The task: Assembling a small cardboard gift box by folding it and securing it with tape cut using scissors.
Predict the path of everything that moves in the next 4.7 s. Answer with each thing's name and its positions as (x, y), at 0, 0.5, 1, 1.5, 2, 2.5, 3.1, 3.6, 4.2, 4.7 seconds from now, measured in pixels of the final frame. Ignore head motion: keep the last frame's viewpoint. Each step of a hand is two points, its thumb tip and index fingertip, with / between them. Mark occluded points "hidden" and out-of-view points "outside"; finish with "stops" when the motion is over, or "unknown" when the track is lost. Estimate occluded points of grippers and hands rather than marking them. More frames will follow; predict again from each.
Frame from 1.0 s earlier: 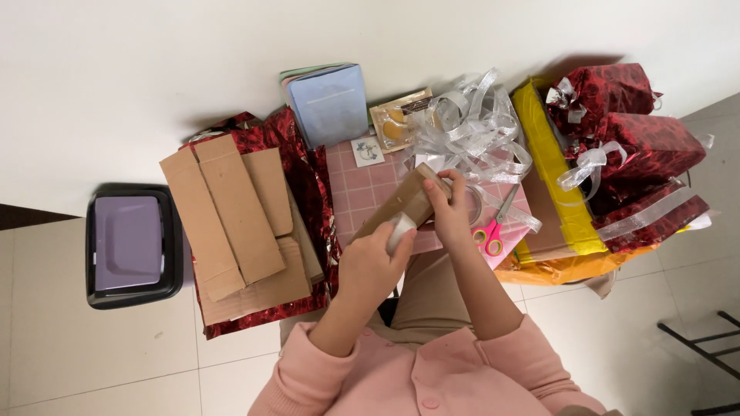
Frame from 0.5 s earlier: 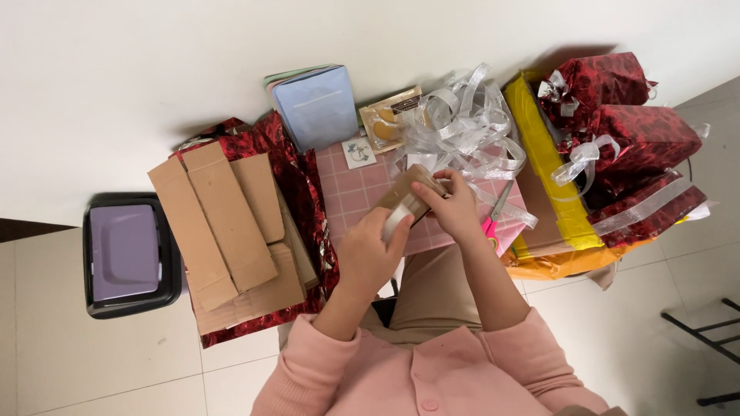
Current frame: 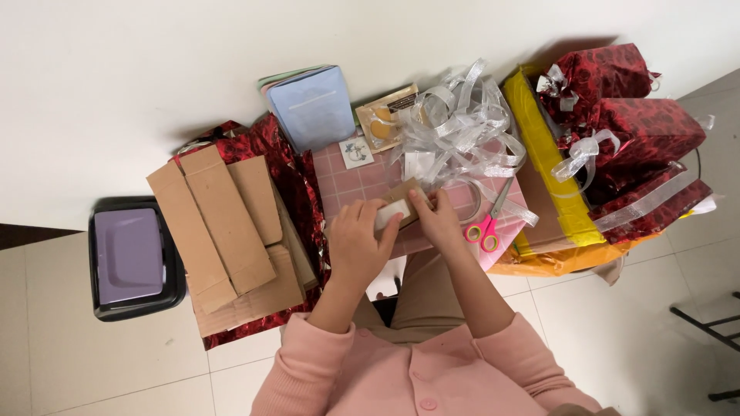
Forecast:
white tape roll: (390, 215) (387, 207) (380, 208) (380, 212) (380, 212) (380, 212) (380, 212) (376, 210) (372, 212) (356, 209)
pink-handled scissors: (489, 221) (489, 221) (489, 221) (489, 221) (499, 228) (517, 242) (467, 228) (433, 268) (417, 241) (431, 234)
left hand: (404, 216)/(385, 206) (400, 213)/(388, 190) (383, 213)/(364, 179) (485, 242)/(488, 220) (505, 264)/(495, 238) (511, 255)/(515, 240) (467, 256)/(463, 233) (388, 220)/(350, 185) (353, 218)/(356, 208) (334, 211)/(342, 202)
right hand: (410, 192)/(424, 199) (419, 194)/(430, 189) (433, 203)/(442, 195) (472, 221)/(481, 211) (504, 253)/(510, 239) (503, 262)/(512, 255) (448, 266)/(456, 229) (458, 284)/(421, 266) (426, 252)/(412, 245) (427, 259)/(427, 242)

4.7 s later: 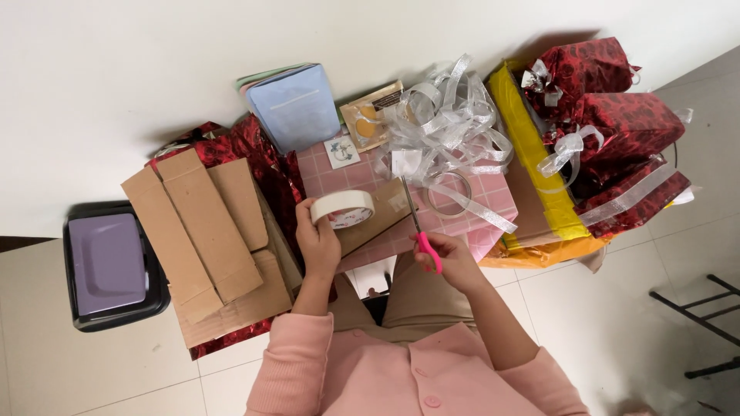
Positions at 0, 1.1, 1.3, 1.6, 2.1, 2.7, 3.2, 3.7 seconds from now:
white tape roll: (342, 209) (346, 210) (382, 216) (460, 226) (484, 203) (479, 188) stops
pink-handled scissors: (420, 232) (422, 235) (438, 237) (495, 243) (515, 231) (495, 217) (491, 216) (486, 211)
left hand: (319, 212)/(327, 202) (321, 213)/(325, 201) (356, 215)/(361, 201) (444, 227)/(445, 223) (475, 209)/(456, 191) (479, 209)/(461, 172) (497, 238)/(486, 201) (484, 242)/(481, 202)
right hand: (416, 257)/(416, 240) (416, 262)/(415, 240) (429, 268)/(430, 241) (479, 261)/(479, 248) (502, 240)/(503, 227) (479, 221)/(508, 215) (484, 228)/(495, 225) (484, 223)/(486, 217)

